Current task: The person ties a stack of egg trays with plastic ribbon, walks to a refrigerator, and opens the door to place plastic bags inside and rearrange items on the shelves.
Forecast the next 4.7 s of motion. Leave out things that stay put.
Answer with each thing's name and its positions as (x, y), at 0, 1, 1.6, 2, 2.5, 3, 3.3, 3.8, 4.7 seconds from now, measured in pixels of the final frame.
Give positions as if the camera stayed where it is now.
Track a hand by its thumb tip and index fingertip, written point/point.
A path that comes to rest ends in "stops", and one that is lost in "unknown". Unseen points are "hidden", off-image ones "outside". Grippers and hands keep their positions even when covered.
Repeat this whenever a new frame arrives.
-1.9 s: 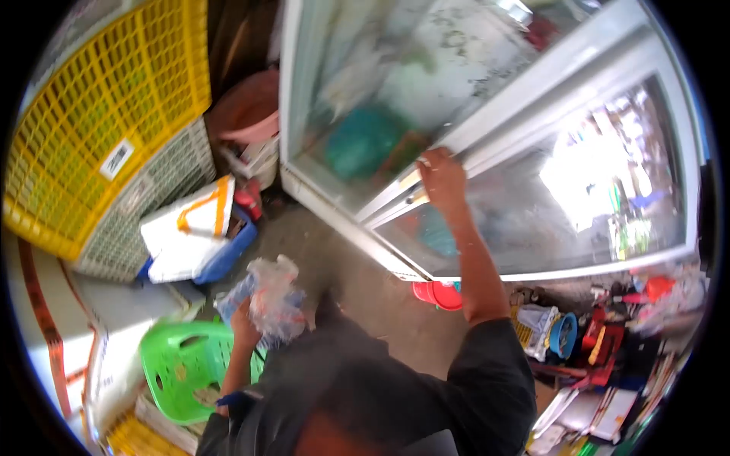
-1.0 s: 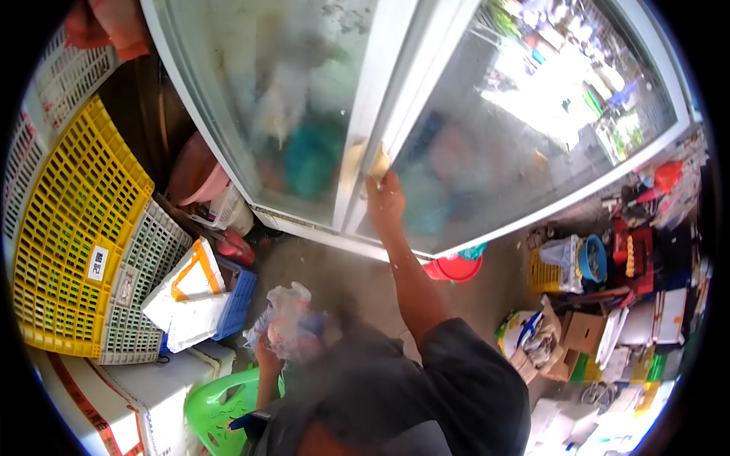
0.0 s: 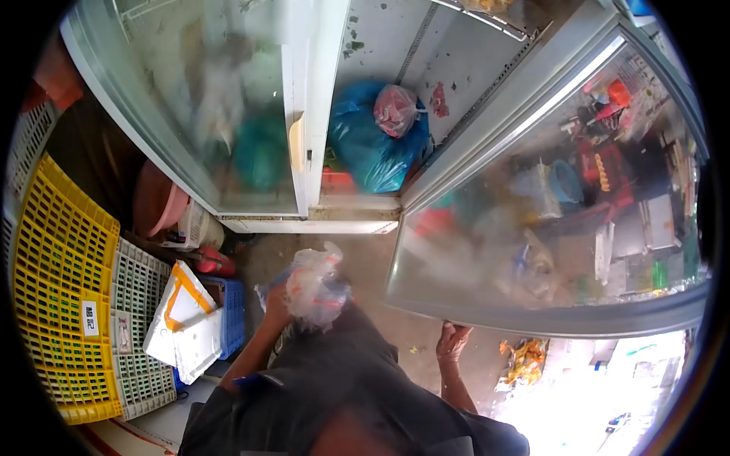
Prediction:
glass refrigerator door with white frame: (553, 217) (557, 197) stops
glass refrigerator door with white frame: (211, 97) (211, 97) (211, 97) (187, 48) (203, 37) (209, 32) (209, 32) (209, 32) (222, 101)
clear plastic bag with blue contents: (308, 287) (409, 210) (423, 220) (455, 188) (545, 54) outside outside outside (466, 4)
left hand: (305, 296)/(303, 278) (395, 248)/(391, 245) (364, 176)/(355, 162) (306, 129)/(289, 123) (338, 137)/(321, 121) (464, 54)/outside (472, 38)/outside (471, 22)/outside (308, 126)/(288, 115)
right hand: (447, 321)/(458, 315) (365, 256)/(364, 243) (420, 236)/(419, 230) (457, 201)/(455, 197) (609, 75)/(597, 75) outside outside outside (534, 21)/(533, 18)

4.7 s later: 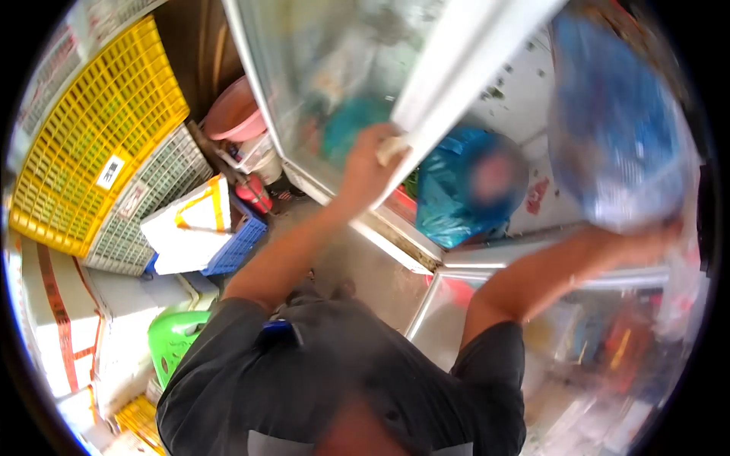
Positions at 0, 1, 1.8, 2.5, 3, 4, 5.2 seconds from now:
glass refrigerator door with white frame: (336, 74) (326, 40) (321, 63) (328, 69) (326, 53) (335, 71) (333, 67)
clear plastic bag with blue contents: (622, 137) (533, 124) (434, 110) (468, 103) stops
small knotted bag with pink contents: (493, 177) (493, 177) (493, 177) (491, 175) (488, 129) (439, 133) (439, 133)
large blue plastic bag of greens: (459, 192) (459, 192) (459, 192) (459, 192) (459, 192) (472, 179) (450, 180)
left hand: (403, 151)/(391, 128) (394, 147)/(387, 139) stops
right hand: (668, 202)/(668, 195) (491, 141)/(497, 135) (393, 134)/(396, 128) (498, 177)/(500, 180) (499, 115)/(497, 116) (484, 196)/(497, 202) (443, 185)/(448, 184)

